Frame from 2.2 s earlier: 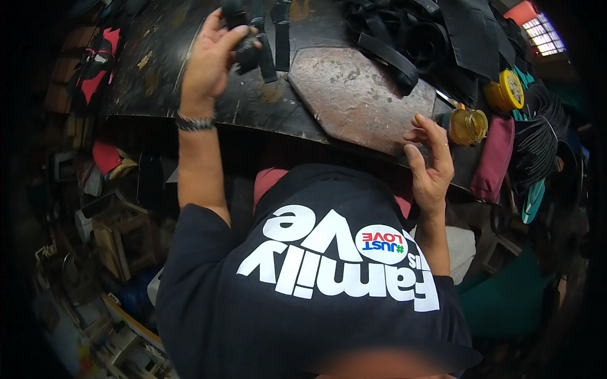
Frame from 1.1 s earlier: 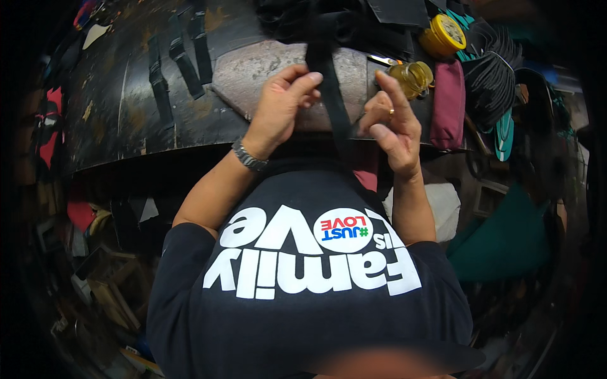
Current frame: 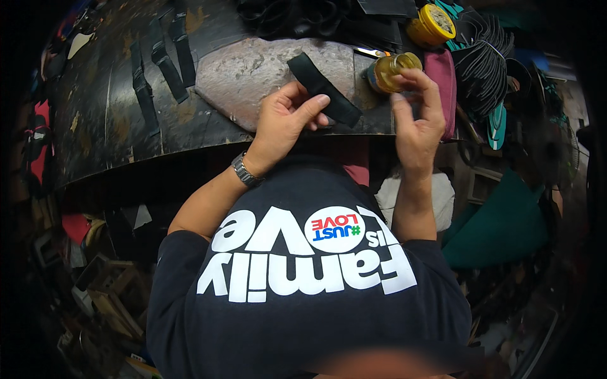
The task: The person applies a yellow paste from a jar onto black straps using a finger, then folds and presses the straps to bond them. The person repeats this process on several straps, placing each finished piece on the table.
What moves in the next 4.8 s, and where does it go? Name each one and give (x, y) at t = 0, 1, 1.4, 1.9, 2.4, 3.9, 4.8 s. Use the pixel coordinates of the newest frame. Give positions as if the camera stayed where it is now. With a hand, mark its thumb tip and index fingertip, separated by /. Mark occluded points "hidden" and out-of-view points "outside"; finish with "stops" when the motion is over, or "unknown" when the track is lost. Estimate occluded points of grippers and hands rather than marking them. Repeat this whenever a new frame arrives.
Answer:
black strap: (322, 90) (323, 103) (318, 102) (314, 97) (313, 96) (298, 93) (297, 92)
left hand: (324, 99)/(325, 96) (320, 112)/(324, 101) (320, 111)/(326, 105) (315, 104)/(321, 98) (307, 97)/(319, 99) (315, 106)/(315, 96) (306, 101)/(304, 75)
right hand: (393, 100)/(401, 71) (336, 106)/(356, 57) (341, 101)/(362, 63) (331, 110)/(332, 98) (334, 107)/(331, 95) (331, 112)/(350, 72) (335, 109)/(331, 97)

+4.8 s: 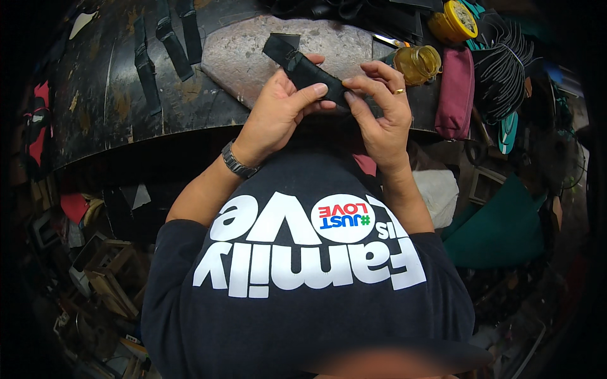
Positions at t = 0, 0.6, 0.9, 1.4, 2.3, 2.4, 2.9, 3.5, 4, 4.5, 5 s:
black strap: (311, 76) (307, 74) (309, 72) (223, 62) (125, 77) stops
black strap: hidden hidden hidden hidden hidden hidden (321, 61) (320, 68) (341, 73) (337, 83) (333, 84)
left hand: (321, 85)/(320, 58) (317, 83)/(315, 54) (316, 78)/(309, 50) (225, 72)/(199, 28) (297, 15)/(292, 4) (297, 14)/(289, 3) (300, 87)/(321, 76) (316, 45)/(304, 33) (334, 82)/(332, 76) (331, 88)/(329, 83) (339, 97)/(339, 90)
right hand: (351, 97)/(348, 84) (346, 105)/(334, 94) (362, 103)/(351, 87) (344, 94)/(333, 71) (329, 90)/(340, 55) (335, 90)/(349, 54) (429, 61)/(424, 58) (436, 85)/(437, 72) (342, 91)/(364, 43) (345, 89)/(375, 41) (348, 88)/(362, 51)

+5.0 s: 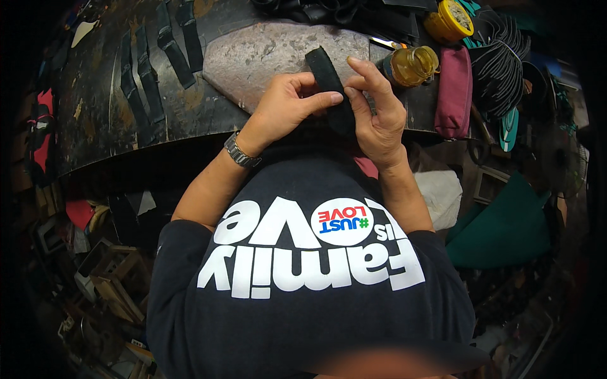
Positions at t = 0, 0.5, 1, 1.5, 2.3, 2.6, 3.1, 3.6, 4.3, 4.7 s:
black strap: (331, 88) (326, 85) (324, 84) (316, 79) (311, 78) (315, 85) stops
left hand: (337, 100)/(338, 93) (328, 90)/(335, 84) (328, 89)/(336, 88) (310, 80)/(321, 89) (327, 93)/(334, 79) (329, 106)/(331, 78) (329, 102)/(324, 66) (333, 104)/(327, 62) (332, 104)/(326, 61) (333, 110)/(328, 64)
right hand: (346, 91)/(358, 54) (344, 102)/(359, 74) (340, 98)/(343, 83) (337, 100)/(330, 85) (342, 110)/(365, 55) (365, 97)/(390, 53) (436, 73)/(429, 62) (361, 109)/(362, 70) (350, 105)/(349, 80) (346, 107)/(341, 89)

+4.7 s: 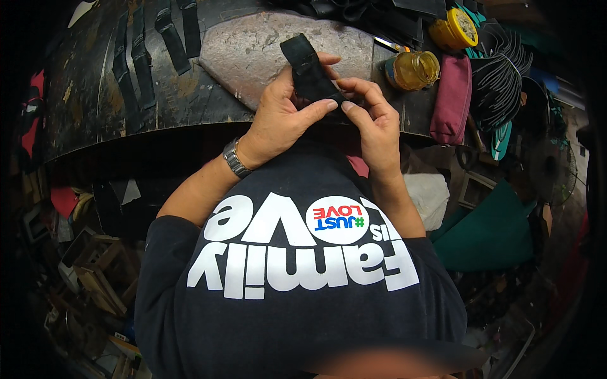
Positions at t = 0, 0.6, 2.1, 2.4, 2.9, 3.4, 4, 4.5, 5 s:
black strap: (313, 80) (315, 79) (297, 65) (235, 48) (167, 42) stops
black strap: hidden hidden hidden hidden hidden hidden outside (346, 76) (348, 78)
left hand: (332, 108)/(332, 61) (333, 106)/(324, 53) (315, 79)/(307, 43) (231, 39)/(206, 6) (190, 5)/outside (290, 15)/(284, 8) outside (324, 102)/(335, 91) (333, 88)/(336, 75)
right hand: (345, 106)/(341, 86) (354, 104)/(375, 65) (345, 112)/(329, 95) (371, 96)/(397, 57) (349, 93)/(370, 52) (355, 97)/(379, 55) (361, 93)/(397, 54) (355, 92)/(401, 47) (359, 100)/(417, 53)

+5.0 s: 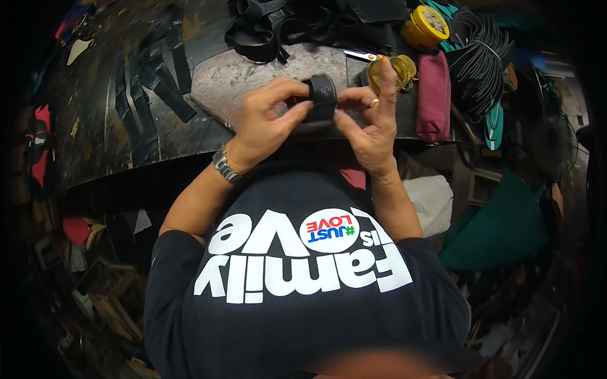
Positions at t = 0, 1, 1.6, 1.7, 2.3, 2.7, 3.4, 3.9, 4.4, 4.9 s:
black strap: (322, 95) (319, 97) (320, 98) (319, 95) (320, 105) (322, 106) (317, 99) (315, 100) (311, 97) (301, 95)
left hand: (309, 106)/(311, 94) (309, 98)/(311, 100) (319, 112)/(324, 104) (318, 111)/(323, 106) (323, 118)/(322, 113) (320, 113)/(326, 111) (310, 100)/(323, 98) (307, 100)/(317, 101) (288, 92)/(303, 93) (268, 79)/(284, 74)
right hand: (336, 114)/(381, 59) (408, 91)/(405, 77) (332, 117)/(357, 65) (331, 116)/(357, 65) (334, 110)/(351, 66) (336, 106)/(363, 65) (331, 114)/(327, 94) (326, 112)/(322, 96) (327, 116)/(312, 101) (316, 129)/(334, 73)

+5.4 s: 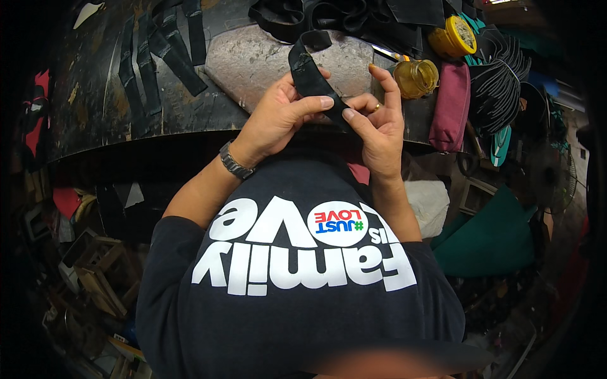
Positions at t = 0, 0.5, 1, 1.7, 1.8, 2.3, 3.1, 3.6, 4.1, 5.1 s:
black strap: (314, 83) (311, 80) (308, 81) (301, 77) (296, 83) (176, 48) (187, 45) stops
black strap: hidden hidden hidden hidden hidden hidden (292, 24) (300, 71) (322, 95) (313, 86)
left hand: (326, 102)/(326, 75) (325, 99)/(319, 62) (319, 93)/(319, 62) (308, 89)/(309, 62) (297, 89)/(298, 62) (159, 26)/(154, 3) (281, 34)/(284, 19) (300, 99)/(315, 83) (312, 112)/(318, 101) (286, 94)/(297, 71)
right hand: (345, 113)/(371, 68) (343, 110)/(347, 91) (346, 105)/(338, 90) (357, 113)/(338, 109) (369, 101)/(360, 87) (328, 88)/(344, 50) (428, 70)/(425, 67) (442, 92)/(443, 77) (350, 108)/(377, 48) (348, 101)/(362, 40)

